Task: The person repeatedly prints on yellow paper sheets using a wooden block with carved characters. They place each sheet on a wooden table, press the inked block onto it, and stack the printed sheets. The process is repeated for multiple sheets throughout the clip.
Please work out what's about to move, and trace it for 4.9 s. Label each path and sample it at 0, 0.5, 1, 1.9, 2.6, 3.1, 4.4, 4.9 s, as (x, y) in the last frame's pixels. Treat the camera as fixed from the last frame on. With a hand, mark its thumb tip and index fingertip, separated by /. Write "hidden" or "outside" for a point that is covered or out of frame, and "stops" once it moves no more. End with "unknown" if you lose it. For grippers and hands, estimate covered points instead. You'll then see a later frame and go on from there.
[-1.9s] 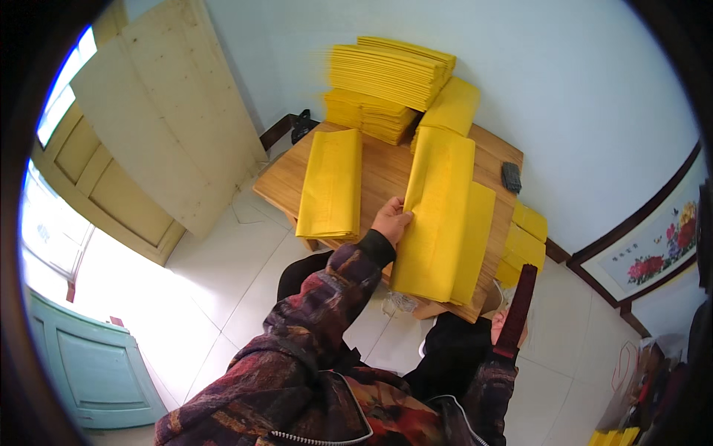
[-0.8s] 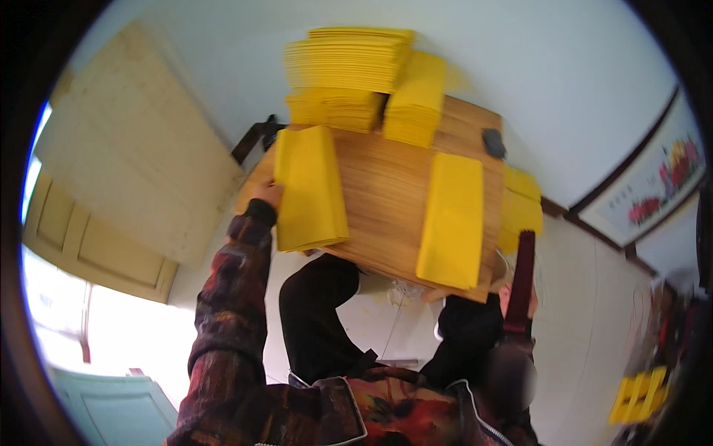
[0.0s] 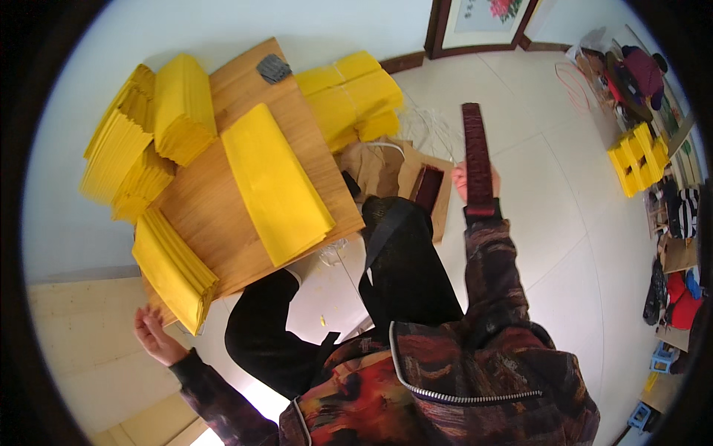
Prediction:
dark red wooden printing block: (477, 158) (439, 213) (429, 207) (426, 208) (429, 212) (457, 178) (275, 166) (280, 172)
left hand: (150, 315)/(146, 306) (233, 263)/(228, 252) (233, 272)/(216, 259) (236, 275)/(213, 261) (241, 276)/(218, 263) (247, 260)/(238, 246) (289, 254)/(262, 241) (289, 257)/(261, 242)
right hand: (485, 157)/(473, 158) (440, 203)/(448, 205) (424, 205)/(434, 205) (419, 210)/(429, 210) (429, 212)/(437, 214) (461, 173)/(460, 177) (259, 156)/(276, 140) (267, 163)/(280, 148)

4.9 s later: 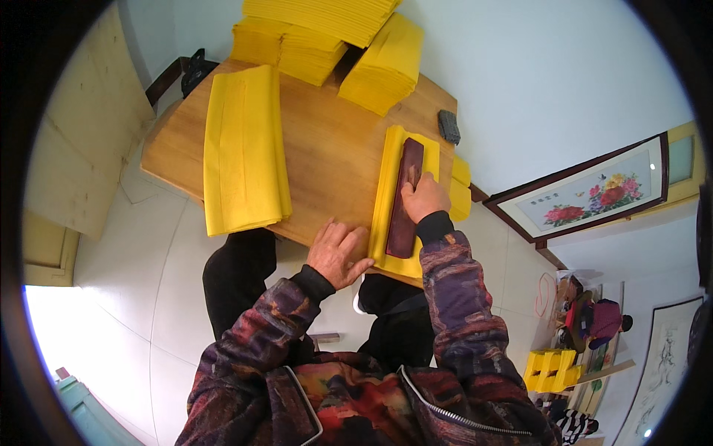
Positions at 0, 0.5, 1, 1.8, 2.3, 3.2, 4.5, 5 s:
dark red wooden printing block: (407, 197) (402, 197) (400, 196) (463, 283) (459, 282) (455, 281) (457, 278) (459, 261)
folded yellow paper sheet: (403, 202) (403, 202) (403, 202) (403, 202) (400, 198) (390, 194) (229, 135) (238, 145)
left hand: (368, 261)/(362, 230) (403, 298)/(415, 280) (397, 297)/(406, 274) (369, 186)/(363, 181) (373, 179)/(364, 178) (368, 172)/(365, 169) (204, 140)/(213, 114) (200, 137)/(193, 113)
right hand: (410, 184)/(423, 185) (403, 184)/(417, 185) (401, 182)/(413, 184) (471, 282)/(462, 283) (470, 281)/(457, 280) (468, 282)/(455, 276) (473, 278)/(457, 277) (476, 256)/(463, 248)

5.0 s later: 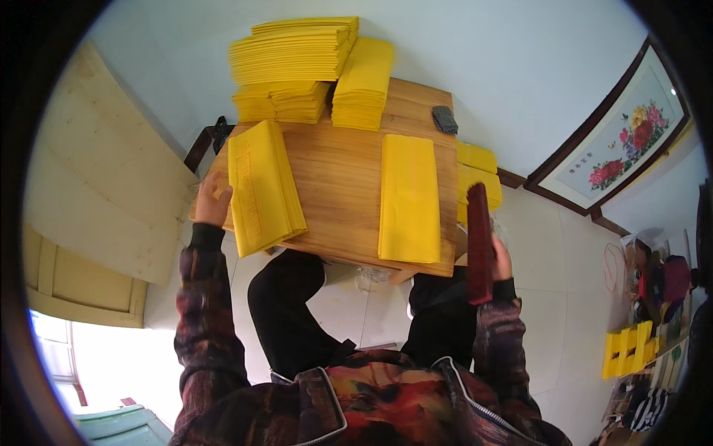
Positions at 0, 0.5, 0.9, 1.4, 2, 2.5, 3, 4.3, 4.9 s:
dark red wooden printing block: (479, 243) (420, 188) (411, 192) (408, 194) (416, 184) (483, 259) (476, 257) (476, 252) (466, 224)
folded yellow paper sheet: (409, 198) (409, 198) (409, 198) (409, 198) (409, 198) (409, 198) (404, 195) (291, 179) (260, 190)
left hand: (229, 187)/(219, 171) (386, 282)/(392, 268) (392, 282)/(398, 267) (414, 286)/(422, 264) (412, 282)/(420, 255) (384, 207)/(376, 198) (383, 197)/(376, 199) (273, 194)/(276, 163) (230, 189)/(224, 175)
right hand: (495, 234)/(480, 229) (421, 173)/(434, 172) (410, 179)/(422, 177) (403, 182)/(417, 180) (422, 164)/(427, 165) (490, 254)/(481, 254) (489, 254)/(476, 249) (492, 249)/(469, 256) (480, 212)/(467, 206)

